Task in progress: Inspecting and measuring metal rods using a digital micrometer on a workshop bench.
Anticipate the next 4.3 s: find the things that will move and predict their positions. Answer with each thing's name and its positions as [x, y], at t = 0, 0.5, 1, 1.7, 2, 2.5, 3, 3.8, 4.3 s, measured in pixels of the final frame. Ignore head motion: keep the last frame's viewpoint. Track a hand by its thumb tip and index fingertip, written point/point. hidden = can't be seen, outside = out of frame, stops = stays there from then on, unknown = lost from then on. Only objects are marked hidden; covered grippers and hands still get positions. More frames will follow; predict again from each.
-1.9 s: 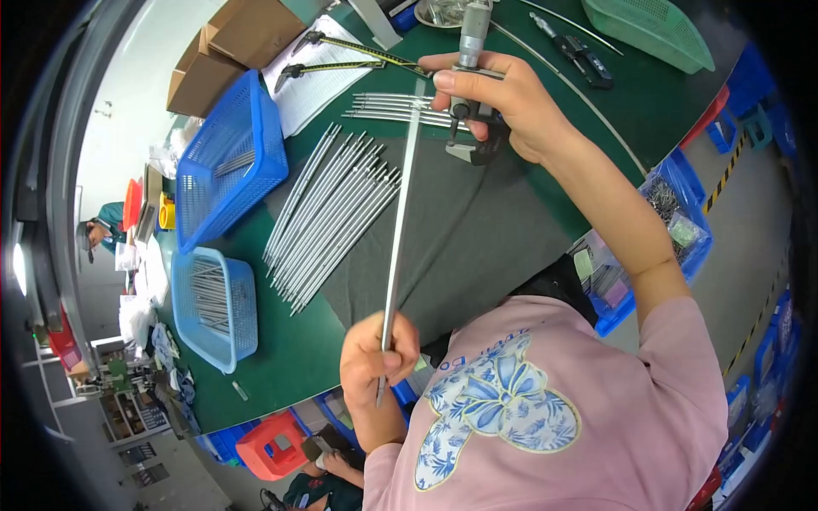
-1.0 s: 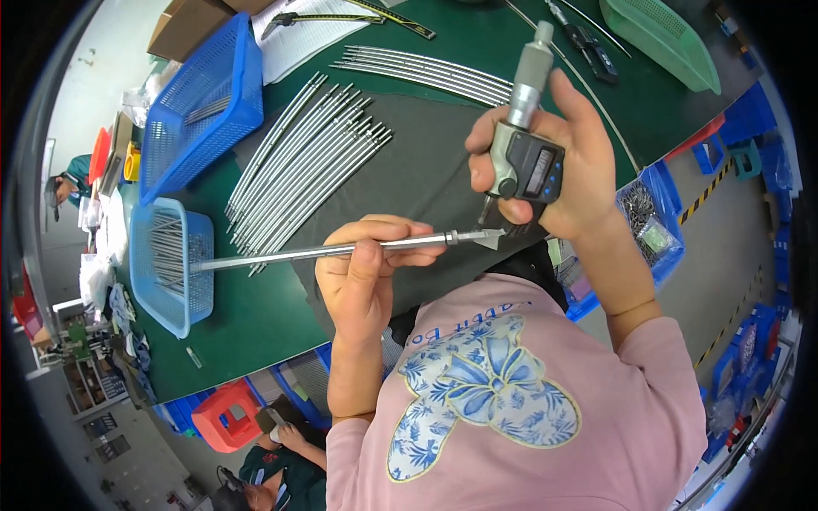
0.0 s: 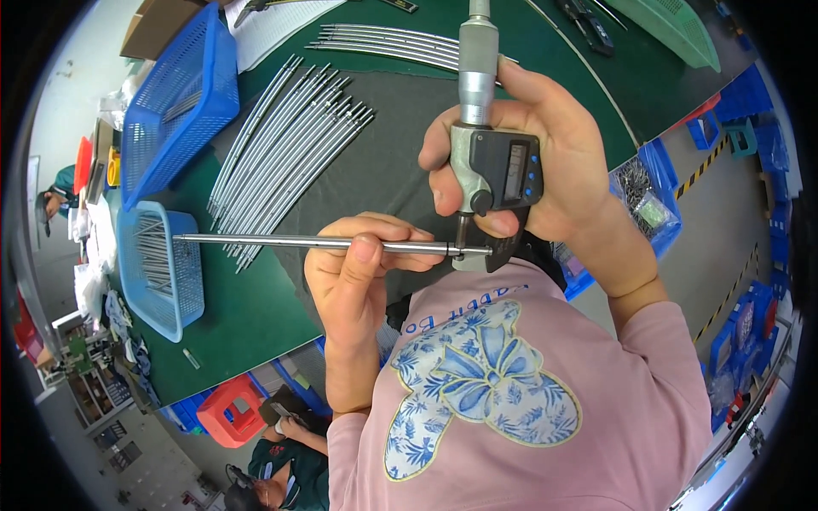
digital micrometer: [491, 158] [493, 164] [479, 166] [490, 170] [484, 170] [491, 176] [515, 145] [598, 153] [603, 155]
steel rod: [332, 243] [338, 239] [339, 242] [341, 244] [340, 242] [344, 249] [282, 196] hidden hidden
left hand: [361, 239]/[399, 230] [365, 238]/[402, 232] [356, 242]/[385, 233] [358, 245]/[389, 239] [354, 244]/[386, 237] [361, 255]/[391, 246] [313, 190]/[342, 180] [218, 61]/[215, 70] [412, 77]/[413, 69]
right hand: [508, 54]/[429, 152] [510, 64]/[435, 163] [498, 70]/[418, 176] [507, 72]/[427, 171] [504, 70]/[423, 175] [509, 78]/[431, 179] [546, 69]/[469, 124] [635, 117]/[575, 119] [638, 128]/[582, 124]

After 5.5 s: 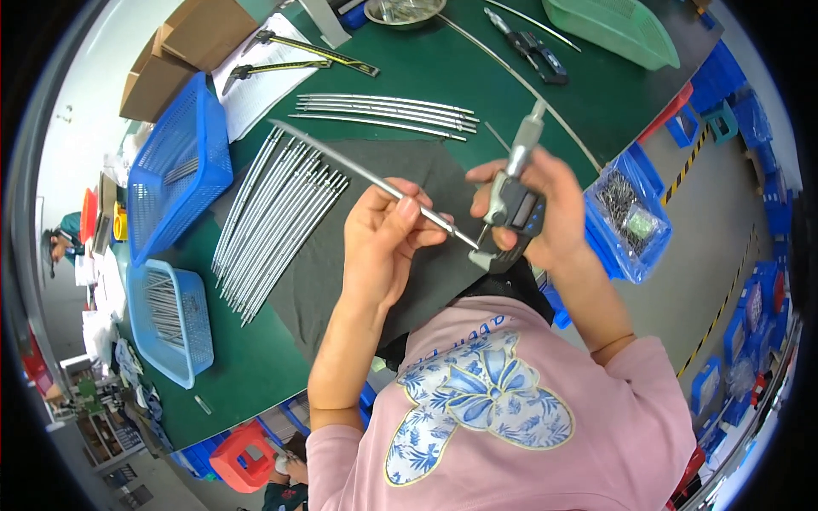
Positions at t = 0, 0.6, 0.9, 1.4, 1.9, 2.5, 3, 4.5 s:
digital micrometer: [514, 199] [504, 201] [498, 206] [497, 208] [481, 211] [484, 213] [485, 213] [473, 205]
steel rod: [377, 181] [339, 263] [334, 267] [337, 264] [342, 268] [347, 270] [337, 271] [324, 295]
left hand: [410, 198]/[416, 189] [397, 274]/[386, 255] [402, 277]/[390, 258] [401, 276]/[389, 256] [392, 278]/[376, 263] [389, 285]/[379, 262] [374, 283]/[360, 269] [350, 295]/[340, 279]
right hand: [540, 145]/[475, 177] [530, 118]/[449, 184] [521, 118]/[444, 188] [525, 114]/[439, 191] [506, 115]/[423, 202] [498, 128]/[435, 205] [496, 129]/[433, 203] [451, 215]/[432, 201]

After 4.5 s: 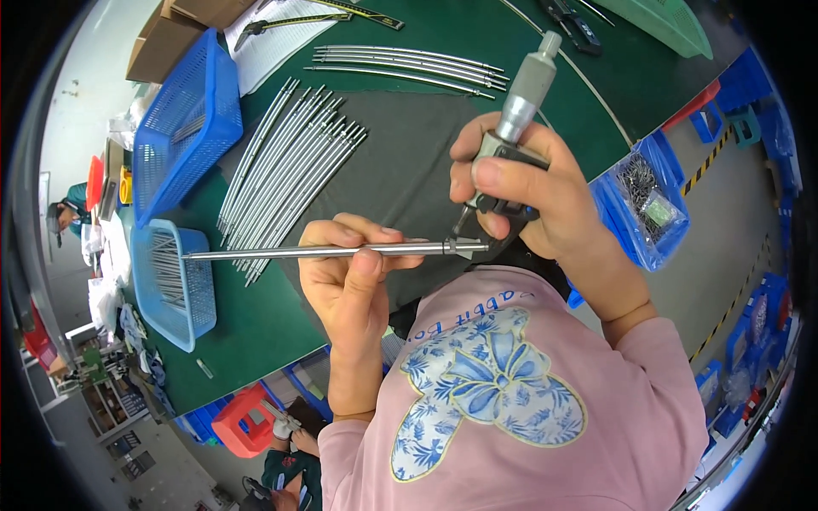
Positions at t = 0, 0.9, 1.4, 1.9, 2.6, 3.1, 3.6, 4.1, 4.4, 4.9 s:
digital micrometer: [506, 160] [502, 176] [503, 181] [495, 181] [495, 185] [497, 185] [498, 191] [501, 165] [539, 159] [578, 167]
steel rod: [335, 250] [342, 246] [342, 244] [343, 243] [345, 247] [348, 248] [348, 254] [296, 226] [167, 160] [194, 151]
left hand: [364, 251]/[353, 234] [382, 249]/[370, 231] [386, 248]/[373, 231] [380, 247]/[366, 233] [376, 249]/[365, 240] [370, 251]/[362, 239] [372, 257]/[364, 247] [324, 232]/[316, 210] [159, 132]/[161, 137] [173, 136]/[177, 147]
right hand: [482, 167]/[460, 153] [523, 86]/[440, 157] [532, 80]/[435, 168] [512, 77]/[433, 176] [519, 84]/[431, 179] [511, 93]/[443, 175] [508, 103]/[445, 181] [529, 87]/[446, 149] [573, 104]/[498, 132] [616, 125]/[547, 135]

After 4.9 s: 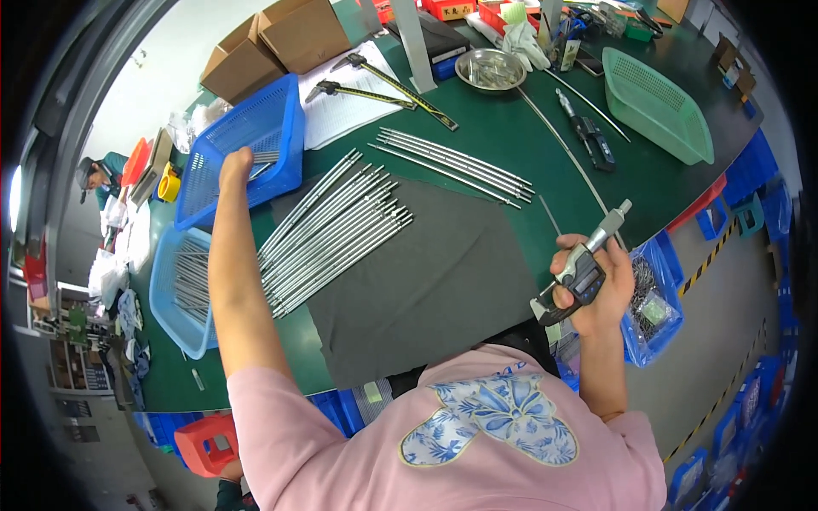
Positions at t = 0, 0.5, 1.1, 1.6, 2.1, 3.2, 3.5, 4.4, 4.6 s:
digital micrometer: [582, 268] [587, 274] [571, 268] [558, 266] [545, 260] [548, 266] [542, 266] stops
steel rod: [446, 172] [450, 171] [359, 133] [364, 203] [406, 266] [413, 270] [411, 273] stops
left hand: [242, 149]/[242, 160] [457, 184]/[460, 180] [382, 140]/[372, 127] [403, 210]/[406, 202] [401, 258]/[406, 250] [413, 262]/[419, 254] [407, 264]/[415, 254] [405, 266]/[411, 255] [398, 263]/[402, 248]
right hand: [617, 236]/[562, 240] [617, 250]/[567, 245] [597, 248]/[550, 242] [588, 230]/[536, 237] [575, 211]/[511, 233] [573, 213]/[516, 246] [568, 211]/[511, 237] [569, 210]/[501, 252] [568, 209]/[501, 245]

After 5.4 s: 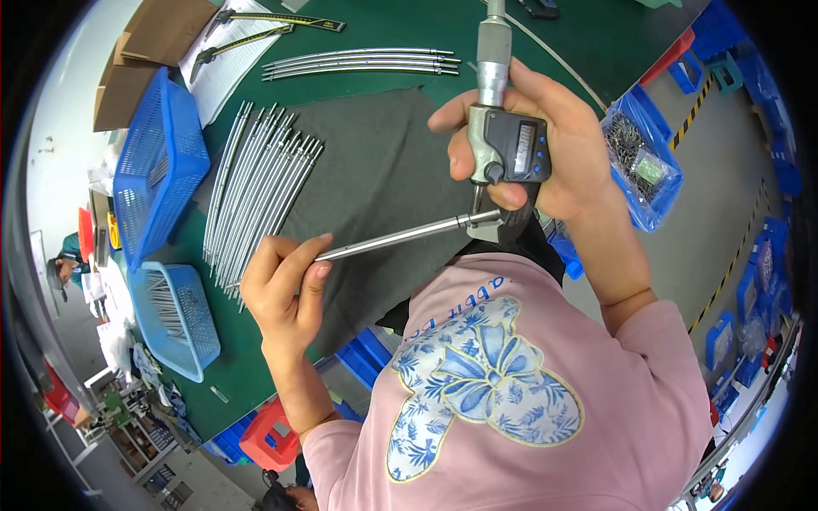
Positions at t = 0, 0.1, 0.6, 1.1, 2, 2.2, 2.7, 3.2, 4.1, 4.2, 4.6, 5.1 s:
digital micrometer: [505, 141] [501, 146] [493, 160] [486, 172] [483, 177] [484, 176] [485, 177] [478, 180] [497, 20] [495, 15] [547, 57] hidden
steel rod: [364, 247] [364, 254] [356, 260] [349, 263] [349, 264] [350, 263] [349, 266] [348, 267] [410, 250] [412, 244] [431, 239] [432, 231]
thin flat metal file: [498, 86] [498, 86] [498, 86] [498, 86] [498, 86] [498, 86] [498, 86] [498, 86] [498, 86] [498, 86] [524, 111] [548, 153]
left hand: [331, 259]/[320, 238] [334, 264]/[321, 241] [325, 270]/[309, 242] [322, 272]/[307, 244] [320, 272]/[306, 244] [320, 273]/[306, 245] [321, 274]/[306, 246] [321, 277]/[305, 250] [405, 258]/[396, 245] [406, 256]/[398, 241] [413, 254]/[410, 230] [475, 212]/[481, 196]
right hand: [516, 60]/[445, 123] [508, 64]/[441, 134] [492, 77]/[435, 153] [486, 85]/[428, 172] [480, 87]/[423, 183] [479, 86]/[420, 187] [478, 88]/[428, 183] [467, 89]/[417, 190] [480, 22]/[500, 15] [487, 17]/[508, 14] [538, 119]/[549, 120] [562, 184]/[569, 190]

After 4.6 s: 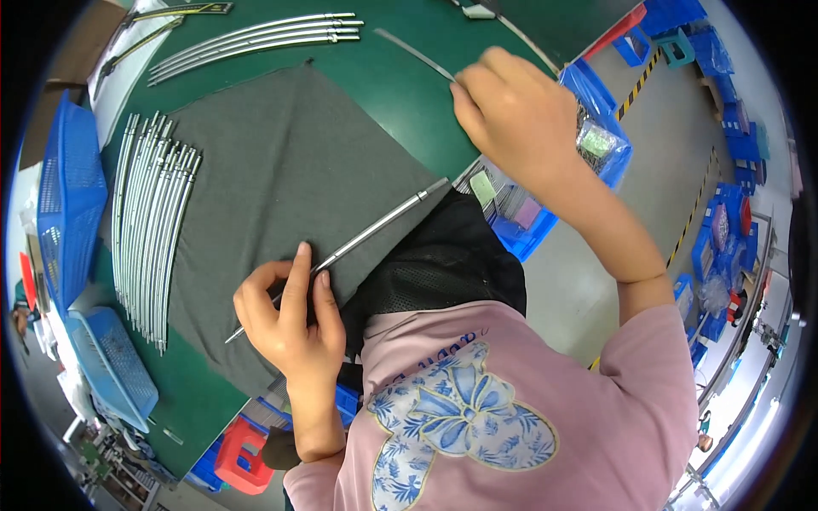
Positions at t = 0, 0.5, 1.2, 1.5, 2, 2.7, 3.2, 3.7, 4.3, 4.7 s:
thin flat metal file: [441, 70] [480, 128] [421, 189] [413, 180] [397, 172] [432, 209] [427, 196] [424, 191] [415, 189] [459, 213]
left hand: [319, 275]/[310, 248] [390, 213]/[394, 193] [392, 213]/[394, 196] [393, 208]/[396, 196] [397, 203]/[399, 198] [395, 204]/[397, 199] [390, 207]/[395, 195] stops
right hand: [466, 87]/[481, 88] [500, 167]/[511, 173] [448, 228]/[447, 222] [445, 236]/[441, 214] [452, 230]/[436, 199] [469, 252]/[453, 235] [465, 247]/[445, 219] [469, 246]/[443, 213] [468, 246]/[434, 211] [485, 253]/[478, 218]

